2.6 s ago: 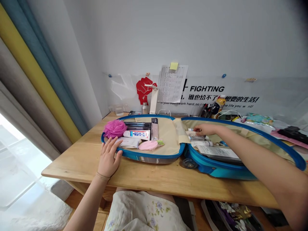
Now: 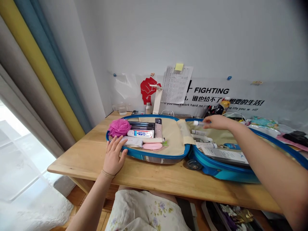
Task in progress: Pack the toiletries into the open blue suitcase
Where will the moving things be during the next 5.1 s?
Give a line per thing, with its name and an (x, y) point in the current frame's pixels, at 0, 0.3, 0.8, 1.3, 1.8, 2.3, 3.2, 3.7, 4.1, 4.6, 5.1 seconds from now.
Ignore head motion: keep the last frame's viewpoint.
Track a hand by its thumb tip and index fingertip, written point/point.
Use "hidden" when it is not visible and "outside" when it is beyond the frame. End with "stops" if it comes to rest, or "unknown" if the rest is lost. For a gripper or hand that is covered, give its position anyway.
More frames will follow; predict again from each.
small clear vial with white cap: hidden (165, 131) (165, 137) (165, 138) (165, 138) (165, 138) hidden hidden hidden hidden hidden
small white tube: (198, 133) (198, 133) (198, 133) (197, 132) (198, 120) (163, 132) (162, 134) stops
small plain white box: (206, 146) (206, 146) (206, 146) (206, 146) (206, 146) (205, 146) (204, 146) (203, 132) (164, 125) (161, 130) (161, 130)

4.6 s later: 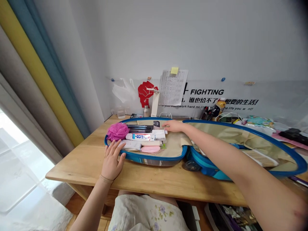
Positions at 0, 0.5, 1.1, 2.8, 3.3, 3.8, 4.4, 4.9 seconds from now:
small white box with orange mark: (197, 136) (197, 136) (196, 135) (158, 128) stops
white bottle: hidden (198, 141) (198, 141) (194, 137) (193, 134) (149, 124) (137, 130) (137, 130)
right hand: (165, 127)/(162, 126) (201, 135)/(205, 137) (195, 134)/(196, 132) (198, 141)/(193, 138) (196, 136)/(196, 134) (156, 129)/(149, 122) (149, 120)/(144, 118) (197, 142)/(195, 141)

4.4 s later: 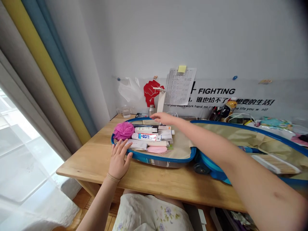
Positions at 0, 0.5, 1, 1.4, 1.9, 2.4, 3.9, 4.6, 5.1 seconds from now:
clear labeled bottle with white cap: hidden (207, 144) (210, 121) (148, 134) (138, 138) (142, 138) stops
small blue bottle: (250, 150) (250, 150) (250, 150) (250, 150) (250, 150) (250, 150) (163, 135) (165, 138) (165, 138)
long flat white box: (241, 159) (241, 159) (241, 159) (241, 159) (241, 159) (241, 159) (241, 159) (241, 159) (234, 159)
right hand: (156, 120)/(150, 118) (205, 144)/(203, 143) (212, 126)/(206, 122) (154, 138)/(146, 131) (141, 139)/(140, 135) (203, 123)/(201, 124) (162, 137)/(158, 131) (204, 131)/(198, 128) (242, 161)/(221, 153)

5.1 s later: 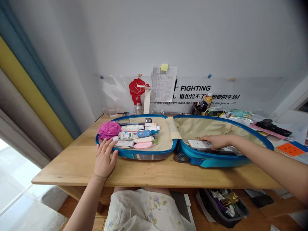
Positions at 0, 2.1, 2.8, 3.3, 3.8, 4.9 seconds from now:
long flat white box: (205, 145) (127, 119) stops
long black cylinder: hidden (209, 150) (214, 151) (176, 120) (126, 142) (129, 142)
left hand: (116, 149)/(117, 141) (115, 150)/(117, 141) (116, 150)/(117, 141) (116, 149)/(114, 138) (123, 147)/(122, 135) (123, 145)/(127, 137)
right hand: (214, 147)/(199, 142) (186, 118)/(187, 118) (228, 158)/(214, 155) (184, 126)/(177, 118) (133, 144)/(128, 136) (228, 153)/(218, 144)

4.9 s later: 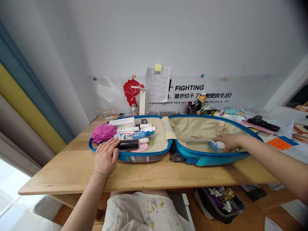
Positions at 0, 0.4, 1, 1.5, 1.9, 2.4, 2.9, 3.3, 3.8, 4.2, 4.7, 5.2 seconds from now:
box of cotton swabs: (225, 139) (225, 139) (136, 123) (117, 131) stops
white and blue box: (219, 146) (219, 146) (219, 146) (219, 146) (219, 146) (219, 146) (217, 145) (217, 145) (156, 114) (137, 122) stops
right hand: (222, 150)/(212, 142) (221, 145)/(216, 136) (138, 128)/(137, 119) (117, 131)/(122, 124) (118, 137)/(120, 130) (135, 119)/(135, 118) unknown

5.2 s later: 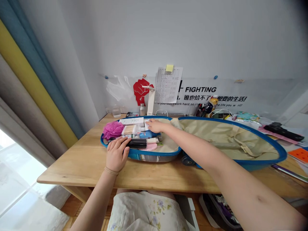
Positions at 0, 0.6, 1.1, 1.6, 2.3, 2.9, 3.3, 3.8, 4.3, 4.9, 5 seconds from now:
blue suitcase: (188, 143) (188, 143) (188, 143) (188, 143) (188, 143) (188, 143) (188, 143) (187, 146) (164, 144) (139, 141) (137, 142)
small clear packet with gold item: hidden (207, 137) (201, 141) (195, 136) (181, 126) (162, 140) stops
left hand: (128, 147)/(131, 138) (128, 147)/(131, 139) (128, 147)/(130, 139) (128, 147)/(131, 139) (128, 147)/(131, 139) (128, 147)/(131, 139) (142, 153)/(146, 147) (145, 154)/(147, 153) (108, 154)/(112, 153) (80, 154)/(84, 151) (80, 153)/(84, 151)
right hand: (148, 127)/(146, 122) (204, 139)/(205, 139) (199, 139)/(204, 138) unknown

